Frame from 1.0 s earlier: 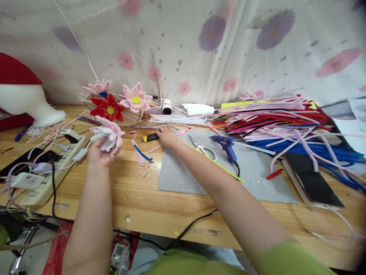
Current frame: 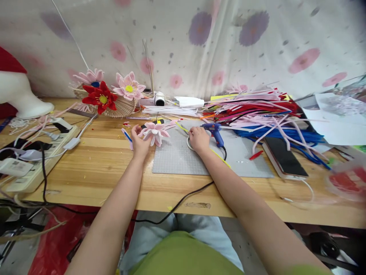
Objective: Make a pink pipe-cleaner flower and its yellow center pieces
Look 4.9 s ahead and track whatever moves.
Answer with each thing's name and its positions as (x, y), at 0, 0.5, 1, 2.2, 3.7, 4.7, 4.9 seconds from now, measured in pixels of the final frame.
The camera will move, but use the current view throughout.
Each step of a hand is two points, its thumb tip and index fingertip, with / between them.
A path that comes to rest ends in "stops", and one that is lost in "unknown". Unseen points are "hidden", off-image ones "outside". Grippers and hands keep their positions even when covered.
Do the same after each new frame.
yellow pipe cleaner: (200, 142) (201, 144) (200, 149) (201, 140) (189, 137) (148, 133) (142, 134)
left hand: (151, 134)/(139, 126) (174, 147)/(171, 142) (172, 142)/(170, 144) (175, 146)/(174, 148) (175, 147)/(175, 148) unknown
right hand: (190, 132)/(190, 133) (189, 142)/(190, 142) (188, 148)/(187, 149) (192, 142)/(192, 143) (192, 132)/(195, 137) (164, 139)/(163, 121) (170, 145)/(172, 142)

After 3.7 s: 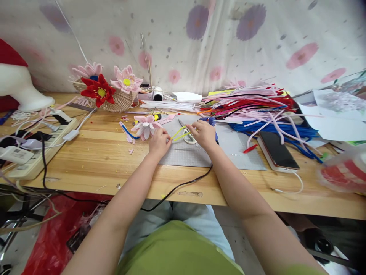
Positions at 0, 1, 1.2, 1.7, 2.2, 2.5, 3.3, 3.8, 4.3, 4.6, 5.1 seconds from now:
yellow pipe cleaner: (184, 131) (142, 124) (138, 127) (175, 134) (203, 121) (203, 117) (177, 118) (180, 128) (156, 124) (144, 123) (172, 131)
right hand: (187, 124)/(190, 130) (158, 130)/(157, 113) (165, 137)/(167, 135) (202, 126)/(205, 133) (240, 98)/(241, 111) (226, 81)/(229, 94) (172, 118)/(174, 129) (181, 117)/(191, 119) (154, 125)/(157, 117) (163, 132)/(168, 133) (191, 128)/(197, 132)

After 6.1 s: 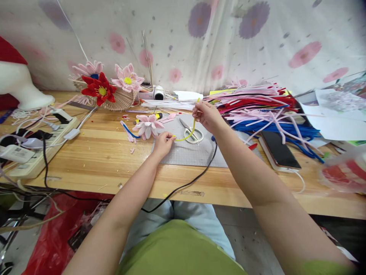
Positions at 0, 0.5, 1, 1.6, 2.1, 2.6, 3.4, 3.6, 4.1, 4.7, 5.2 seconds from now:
yellow pipe cleaner: (193, 130) (188, 115) (175, 117) (185, 119) (181, 134) (162, 115) (158, 121) (169, 137) (186, 130) (185, 127) (186, 123)
left hand: (175, 137)/(173, 139) (173, 137)/(172, 139) (171, 131)/(169, 134) (174, 139)/(173, 140) (173, 139)/(172, 140) (171, 130)/(170, 133) (168, 127)/(166, 129) (164, 126)/(162, 127) (164, 128)/(163, 130) (169, 129)/(165, 133) (173, 133)/(171, 136)
right hand: (195, 100)/(198, 107) (194, 91)/(195, 92) (190, 117)/(196, 108) (186, 114)/(182, 122) (182, 125)/(191, 129) unknown

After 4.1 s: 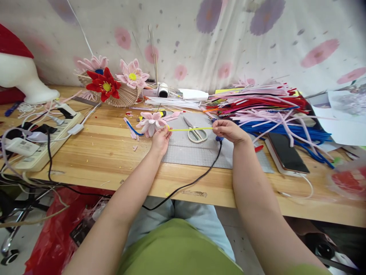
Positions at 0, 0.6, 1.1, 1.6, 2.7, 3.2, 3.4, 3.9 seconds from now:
yellow pipe cleaner: (190, 129) (189, 126) (190, 122) (164, 133) (186, 119) (189, 121) (189, 122) (175, 126)
left hand: (168, 126)/(166, 128) (172, 128)/(169, 131) (176, 132)/(174, 135) (182, 141)/(178, 142) (180, 138)/(176, 138) (180, 136)/(177, 136) (180, 134)/(177, 136) (176, 140)/(173, 142)
right hand: (213, 130)/(214, 129) (171, 137)/(172, 138) (176, 133)/(180, 135) (178, 137)/(181, 140) (175, 133)/(180, 136) (176, 131)/(180, 135) (176, 130)/(179, 134) (173, 137)/(177, 139)

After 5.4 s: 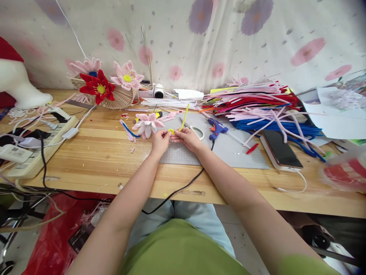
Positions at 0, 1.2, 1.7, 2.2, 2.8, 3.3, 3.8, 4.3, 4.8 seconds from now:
yellow pipe cleaner: (184, 121) (176, 121) (167, 133) (175, 123) (170, 133) (174, 133) (176, 134) (179, 127) (173, 134)
left hand: (172, 132)/(170, 134) (175, 133)/(172, 136) (176, 141)/(175, 144) (177, 131)/(175, 136) (178, 147)/(174, 149) (178, 145)/(174, 147) (178, 144)/(175, 147) (174, 132)/(172, 135) (177, 143)/(174, 147)
right hand: (173, 131)/(174, 133) (175, 129)/(177, 132) (173, 137)/(177, 139) (172, 129)/(176, 133) (173, 140)/(176, 143) (173, 140)/(178, 140) (176, 142)/(179, 141) (173, 131)/(178, 132) (173, 138)/(175, 138)

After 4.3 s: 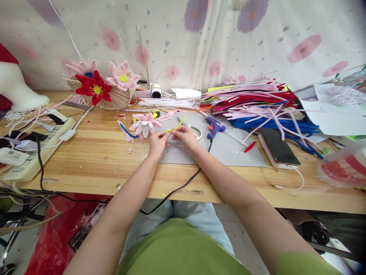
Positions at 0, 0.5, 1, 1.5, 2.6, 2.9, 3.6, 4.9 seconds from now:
yellow pipe cleaner: (177, 127) (171, 134) (177, 129) (176, 130) (176, 131) (174, 130) (172, 134) (171, 130)
left hand: (172, 131)/(169, 135) (175, 143)/(172, 147) (173, 137)/(171, 139) (172, 135)/(170, 137) (168, 131)/(168, 132) (168, 131)/(168, 134) (178, 143)/(174, 144) (173, 130)/(170, 133)
right hand: (170, 131)/(176, 132) (171, 138)/(173, 138) (173, 136)/(174, 135) (170, 135)/(171, 135) (167, 134)/(169, 135) (169, 132)/(172, 134) (171, 136)/(173, 138) (170, 129)/(172, 130)

